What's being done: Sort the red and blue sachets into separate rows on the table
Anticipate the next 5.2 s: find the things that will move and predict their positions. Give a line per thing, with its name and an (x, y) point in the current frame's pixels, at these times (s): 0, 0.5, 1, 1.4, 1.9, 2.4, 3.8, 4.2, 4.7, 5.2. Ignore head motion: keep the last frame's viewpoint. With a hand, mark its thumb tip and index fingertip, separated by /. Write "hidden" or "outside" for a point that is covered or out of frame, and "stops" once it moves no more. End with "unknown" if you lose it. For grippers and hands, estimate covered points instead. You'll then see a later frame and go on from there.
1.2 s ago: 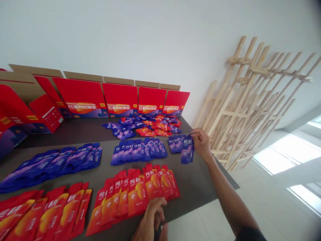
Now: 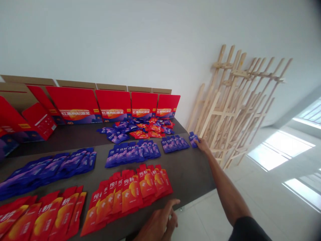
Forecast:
red sachet: hidden hidden hidden (153, 133) (175, 140) (181, 175) hidden (178, 176) stops
red sachet: hidden hidden hidden hidden hidden hidden (134, 134) (149, 130) (191, 169) (189, 169)
left hand: (177, 216)/(180, 204) (169, 219)/(174, 205) unknown
right hand: (194, 140)/(194, 140) (188, 140)/(190, 141) (162, 138)/(161, 135) (155, 136)/(154, 134) (172, 139)/(171, 140) (189, 174)/(185, 171) (134, 135)/(135, 133) (155, 130)/(153, 129) (193, 176)/(192, 175) (192, 169)/(193, 165)

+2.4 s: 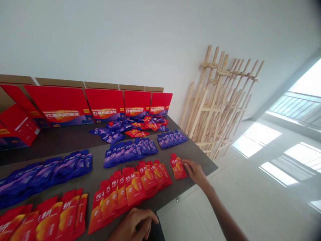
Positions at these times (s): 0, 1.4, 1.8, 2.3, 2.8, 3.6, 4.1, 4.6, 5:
red sachet: hidden (130, 133) (145, 128) (186, 161) (184, 161) (181, 166) stops
red sachet: hidden hidden (139, 135) (139, 135) (139, 135) (139, 135) (137, 135) (143, 134) (172, 138)
left hand: (152, 219)/(155, 227) (150, 225)/(160, 225) (153, 219)/(159, 224) (175, 223)/(183, 219) (184, 192)/(182, 176) (183, 207)/(187, 195) (176, 218)/(181, 207) (176, 217)/(180, 207) (171, 209)/(181, 200)
right hand: (184, 165)/(180, 163) (129, 134)/(130, 132) (150, 128)/(148, 127) (188, 167)/(187, 167) (187, 161)/(187, 158) (176, 152)/(174, 150) (142, 137)/(141, 134) (146, 132)/(148, 132) (177, 132)/(176, 133)

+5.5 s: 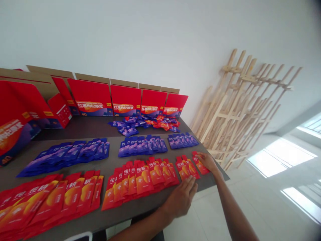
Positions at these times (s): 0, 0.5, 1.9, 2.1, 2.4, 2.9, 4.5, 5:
red sachet: hidden hidden hidden (170, 125) (200, 143) (202, 164) stops
left hand: (193, 200)/(198, 186) (195, 199)/(197, 185) (189, 217)/(192, 212) (189, 216)/(194, 210) (187, 213)/(193, 199) (186, 211)/(192, 193) (187, 216)/(193, 202) (186, 214)/(195, 199)

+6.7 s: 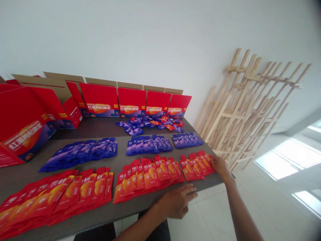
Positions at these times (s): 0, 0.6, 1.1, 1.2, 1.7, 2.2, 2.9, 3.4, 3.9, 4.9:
red sachet: hidden hidden hidden hidden hidden hidden hidden (158, 124) (168, 122) (154, 186)
left hand: (189, 209)/(200, 196) (192, 201)/(196, 188) (190, 203)/(196, 188) (190, 202)/(196, 188) (191, 204)/(196, 189) (181, 209)/(184, 206) (145, 222)/(155, 207) unknown
right hand: (210, 159)/(210, 156) (195, 159)/(192, 154) (201, 179)/(199, 166) (201, 176)/(199, 166) (212, 164)/(210, 158) (210, 163)/(211, 159) (165, 126)/(163, 128) (160, 121)/(159, 123) (175, 113)/(173, 115) (154, 204)/(160, 178)

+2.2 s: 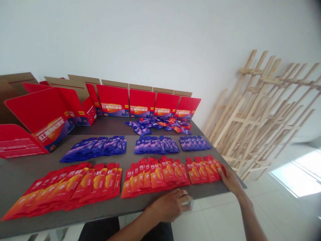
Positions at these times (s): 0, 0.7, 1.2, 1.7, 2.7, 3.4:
red sachet: hidden hidden (165, 125) (176, 123) (160, 185) (167, 196)
left hand: (186, 213)/(189, 210) (150, 220)/(159, 207) unknown
right hand: (219, 168)/(220, 164) (173, 127)/(171, 129) (168, 122)/(166, 125) (183, 115)/(182, 117) (160, 203)/(166, 178) (169, 211)/(171, 180)

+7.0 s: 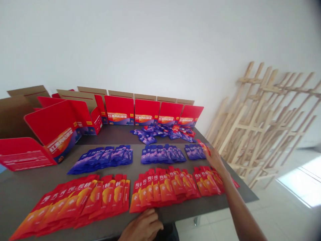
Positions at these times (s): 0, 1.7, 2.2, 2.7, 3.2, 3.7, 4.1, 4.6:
red sachet: hidden hidden hidden (203, 148) (225, 174) stops

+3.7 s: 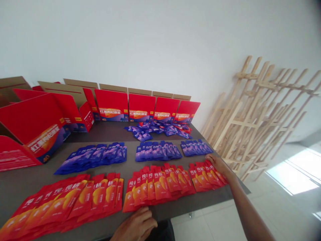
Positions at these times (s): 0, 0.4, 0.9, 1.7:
right hand: (207, 157)/(206, 160) (208, 170)/(211, 168) (209, 176)/(209, 171) (216, 172)/(216, 166)

